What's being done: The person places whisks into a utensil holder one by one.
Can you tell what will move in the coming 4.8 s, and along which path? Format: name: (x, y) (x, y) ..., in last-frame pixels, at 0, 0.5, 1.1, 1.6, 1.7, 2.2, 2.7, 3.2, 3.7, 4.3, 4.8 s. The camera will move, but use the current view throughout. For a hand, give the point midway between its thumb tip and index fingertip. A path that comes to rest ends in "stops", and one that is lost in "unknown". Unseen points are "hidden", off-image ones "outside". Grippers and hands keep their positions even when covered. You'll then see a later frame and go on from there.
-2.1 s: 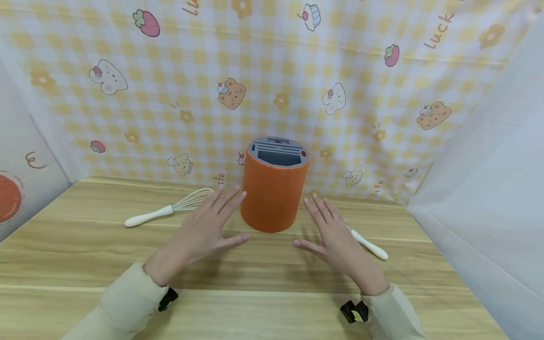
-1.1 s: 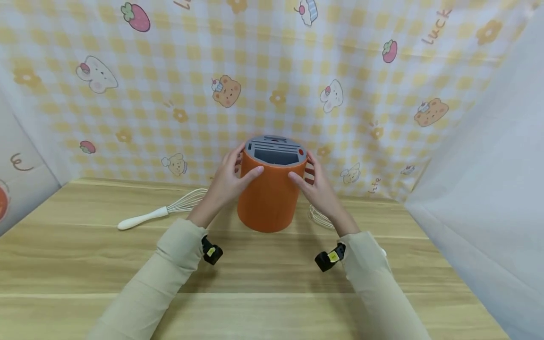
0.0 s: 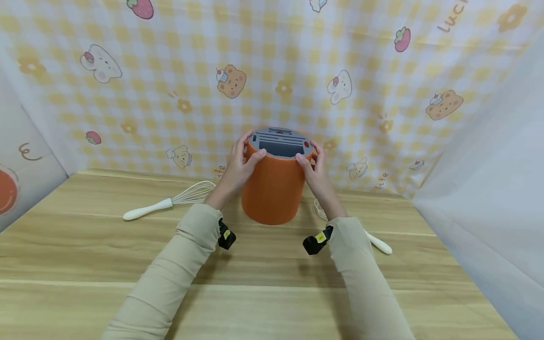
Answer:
orange utensil holder: (275, 178) (276, 178) (275, 179) (275, 183) (275, 184) (274, 191) (275, 196) (275, 203) (275, 208) (275, 216) (275, 222)
left hand: (254, 139) (254, 139) (253, 141) (253, 144) (252, 145) (251, 152) (251, 157) (250, 162) (250, 168) (249, 176) (246, 183)
right hand: (302, 146) (302, 147) (304, 149) (304, 153) (304, 154) (304, 161) (306, 168) (308, 174) (309, 179) (310, 189) (312, 196)

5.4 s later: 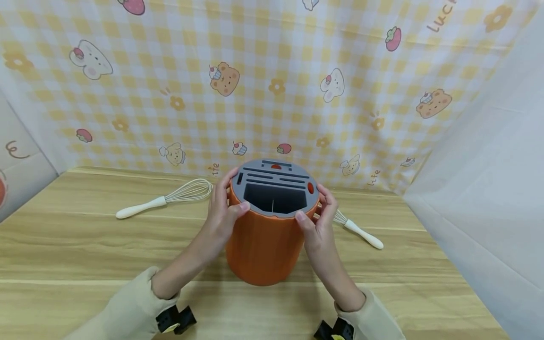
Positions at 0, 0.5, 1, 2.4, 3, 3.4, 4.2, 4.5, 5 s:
white whisk: (164, 200) (164, 200) (164, 200) (167, 198) (162, 198) (165, 198) (191, 166) (197, 160) (210, 138)
left hand: (239, 186) (239, 186) (218, 167) (168, 194) (163, 197) (165, 196) (192, 160) (198, 152) (203, 131)

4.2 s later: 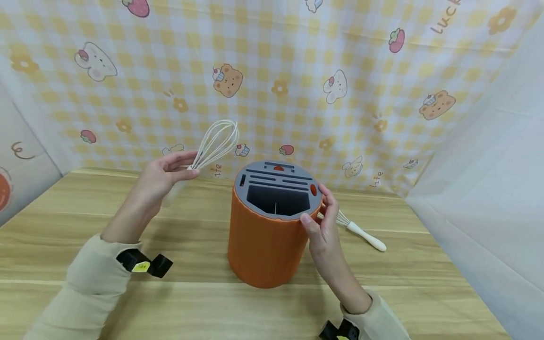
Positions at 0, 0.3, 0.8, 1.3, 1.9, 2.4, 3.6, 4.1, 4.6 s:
white whisk: (194, 167) (200, 161) (214, 140) (225, 144) (249, 171) (252, 181) (259, 204) stops
left hand: (196, 161) (201, 153) (207, 133) (214, 136) (242, 159) (238, 156) (253, 160) (255, 166) (236, 177)

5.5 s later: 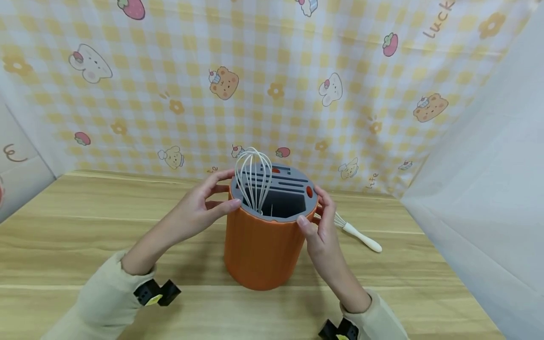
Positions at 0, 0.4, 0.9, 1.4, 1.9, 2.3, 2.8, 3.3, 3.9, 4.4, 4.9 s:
white whisk: (345, 226) (345, 226) (345, 226) (345, 226) (345, 226) (346, 226) (346, 225) (348, 219) (352, 196) (366, 179) (375, 178)
right hand: (304, 201) (304, 201) (311, 197) (349, 190) (343, 218) (342, 224) (342, 225) (344, 218) (349, 197) (370, 181) (381, 184)

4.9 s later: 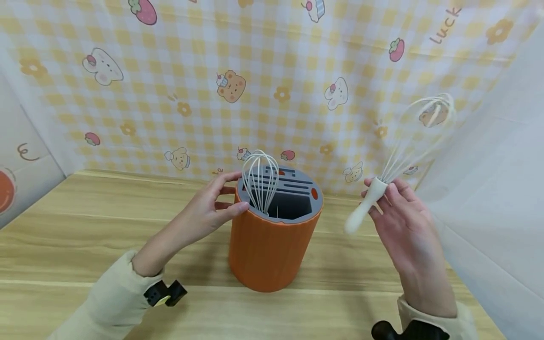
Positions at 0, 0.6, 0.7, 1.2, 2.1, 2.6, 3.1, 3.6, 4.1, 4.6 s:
white whisk: (382, 181) (383, 183) (379, 184) (344, 195) (325, 203) (323, 203) (304, 212) (294, 213) (291, 164) (291, 164)
right hand: (386, 188) (387, 184) (384, 184) (359, 189) (386, 188) (372, 185) (326, 189) (309, 197) (323, 198) (305, 213)

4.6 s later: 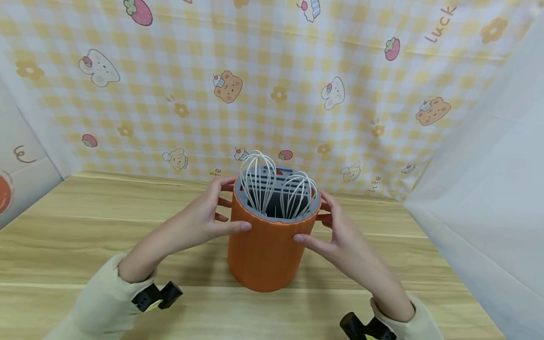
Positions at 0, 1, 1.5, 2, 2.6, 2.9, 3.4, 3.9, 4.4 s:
orange utensil holder: (269, 230) (272, 221) (271, 213) (271, 205) (270, 194) (270, 189) (270, 185) (270, 182) hidden
left hand: (241, 199) (241, 199) (243, 199) (244, 191) (244, 178) stops
right hand: (301, 212) (305, 208) (301, 210) (298, 202) (296, 189) (295, 185) (291, 188) (290, 189) unknown

